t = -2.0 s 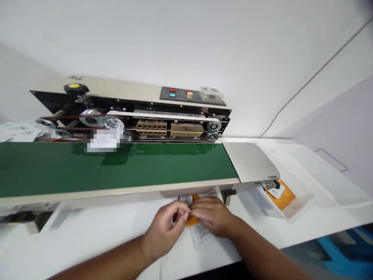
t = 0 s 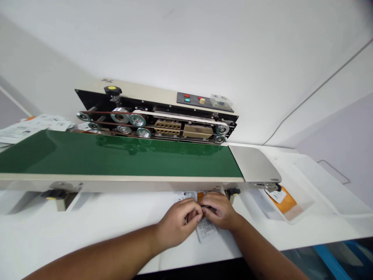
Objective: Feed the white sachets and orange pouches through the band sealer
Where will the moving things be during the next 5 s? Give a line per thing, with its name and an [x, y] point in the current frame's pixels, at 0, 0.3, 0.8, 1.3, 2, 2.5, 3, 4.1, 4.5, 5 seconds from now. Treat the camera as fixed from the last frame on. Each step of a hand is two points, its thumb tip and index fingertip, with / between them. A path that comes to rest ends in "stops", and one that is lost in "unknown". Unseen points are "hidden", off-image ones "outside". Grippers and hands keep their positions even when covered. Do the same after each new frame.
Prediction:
white sachet: hidden [205, 212] [208, 205] [260, 133] [237, 136] [244, 139] [237, 139] [5, 132] stops
left hand: [199, 216]/[200, 219] [198, 216]/[200, 218] [196, 206]/[195, 212] [197, 207]/[196, 211] [197, 208]/[195, 215] [197, 209]/[195, 216] [198, 209]/[195, 217] [197, 208]/[195, 216] [195, 206]/[193, 214] [196, 206]/[193, 214]
right hand: [202, 208]/[200, 212] [203, 209]/[203, 210] [211, 211]/[215, 213] [261, 138]/[261, 138] [240, 143]/[239, 140] [246, 145]/[247, 143] [240, 146]/[240, 144] [219, 214]/[207, 209] [200, 221]/[191, 201] [194, 229]/[188, 203]

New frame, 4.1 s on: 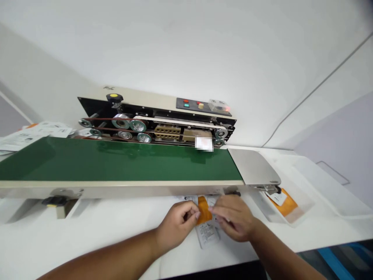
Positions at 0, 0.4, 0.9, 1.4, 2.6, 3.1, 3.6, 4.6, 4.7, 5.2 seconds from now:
white sachet: [191, 198] [191, 198] [193, 199] [194, 215] [245, 144] [226, 145] [53, 133] stops
white sachet: [207, 234] [207, 234] [207, 234] [207, 234] [207, 234] [207, 234] [207, 234] [203, 213] stops
orange pouch: [204, 211] [204, 211] [204, 211] [204, 211] [204, 211] [204, 211] [204, 211] [213, 210] [212, 214] [211, 228]
left hand: [199, 213]/[197, 221] [196, 210]/[194, 219] [197, 210]/[194, 219] [198, 214]/[199, 214] [198, 218]/[201, 217] [198, 220]/[202, 222] [197, 219]/[201, 221] [205, 230]/[205, 208] [209, 240]/[209, 210] [208, 231]/[209, 208]
right hand: [220, 218]/[208, 214] [201, 226]/[193, 206] [196, 234]/[189, 207] [204, 217]/[196, 216] [250, 148]/[251, 145] [231, 149]/[232, 144] [239, 179]/[236, 174] [224, 224]/[219, 218] [224, 226]/[218, 222] [221, 233]/[216, 236]

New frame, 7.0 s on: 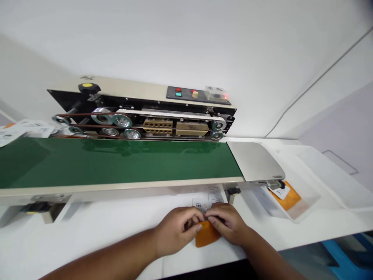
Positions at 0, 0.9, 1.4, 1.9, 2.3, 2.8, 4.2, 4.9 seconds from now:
white sachet: [200, 207] [203, 212] [200, 213] [199, 209] [201, 213] [203, 218] [224, 182] [218, 139]
orange pouch: [207, 234] [207, 234] [204, 243] [202, 239] [200, 227] stops
left hand: [198, 227]/[203, 225] [197, 225]/[201, 226] [195, 212]/[197, 214] [195, 211]/[196, 215] [194, 211]/[196, 214] [200, 226]/[206, 216] [195, 214]/[195, 213] [195, 217]/[196, 219]
right hand: [210, 219]/[204, 219] [200, 229]/[194, 211] [199, 257]/[190, 231] [201, 267]/[190, 234] [200, 232]/[191, 221] [222, 226]/[211, 225] [238, 176]/[233, 174] [226, 142]/[226, 137]

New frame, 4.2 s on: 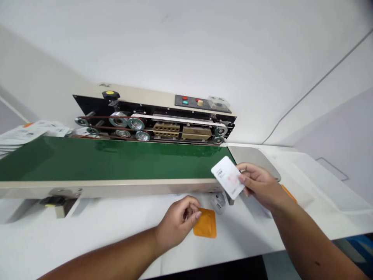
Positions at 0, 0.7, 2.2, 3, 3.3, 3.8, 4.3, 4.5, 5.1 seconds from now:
white sachet: [228, 177] [222, 141] outside stops
orange pouch: [205, 223] [205, 223] [209, 225] [208, 232] [210, 235] [241, 156] [210, 223] [209, 219] [206, 217]
left hand: [199, 212]/[198, 211] [199, 214]/[199, 217] [207, 235]/[210, 221] [203, 227]/[206, 223] [203, 227]/[208, 222] [202, 218]/[202, 208] [204, 218]/[205, 210] [201, 211]/[204, 203] [199, 208]/[200, 202]
right hand: [238, 175]/[234, 174] [227, 145]/[227, 141] [219, 221]/[210, 220] [212, 222]/[209, 224] [209, 222]/[210, 227] [248, 153]/[244, 153] [211, 211]/[213, 216] [215, 206]/[213, 209] [220, 212]/[215, 206]

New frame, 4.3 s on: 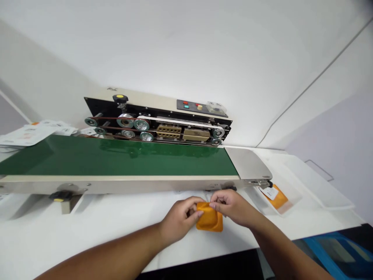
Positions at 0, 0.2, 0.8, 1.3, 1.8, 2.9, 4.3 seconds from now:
orange pouch: [209, 217] [208, 214] [206, 212] [209, 203] [233, 154] [206, 147] [137, 147]
left hand: [203, 212]/[204, 206] [201, 206]/[203, 200] [199, 203]/[200, 199] [201, 205]/[195, 206] [204, 213]/[202, 212] [201, 213]/[201, 217] [201, 215]/[201, 217]
right hand: [210, 206]/[212, 211] [213, 202]/[211, 205] [218, 208]/[214, 202] [212, 207]/[211, 205] [241, 152]/[240, 154] [214, 149]/[211, 147] [211, 150]/[213, 146]

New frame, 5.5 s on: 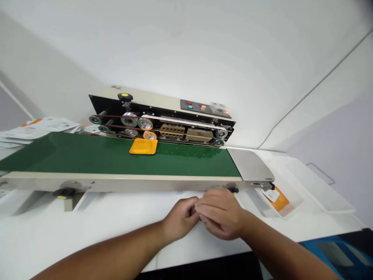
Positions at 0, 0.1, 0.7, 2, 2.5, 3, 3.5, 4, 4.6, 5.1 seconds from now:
white sachet: [218, 200] [218, 200] [210, 205] [205, 203] [212, 222] [248, 148] [223, 146] [231, 145] [219, 146] [200, 151]
right hand: [201, 217]/[195, 218] [217, 218]/[206, 216] [204, 218]/[201, 200] [211, 219]/[207, 213] [220, 219]/[211, 216] [253, 158]/[253, 151] [227, 154]/[225, 146] [236, 153]/[236, 145] [226, 152]/[223, 145] [216, 157]/[217, 152]

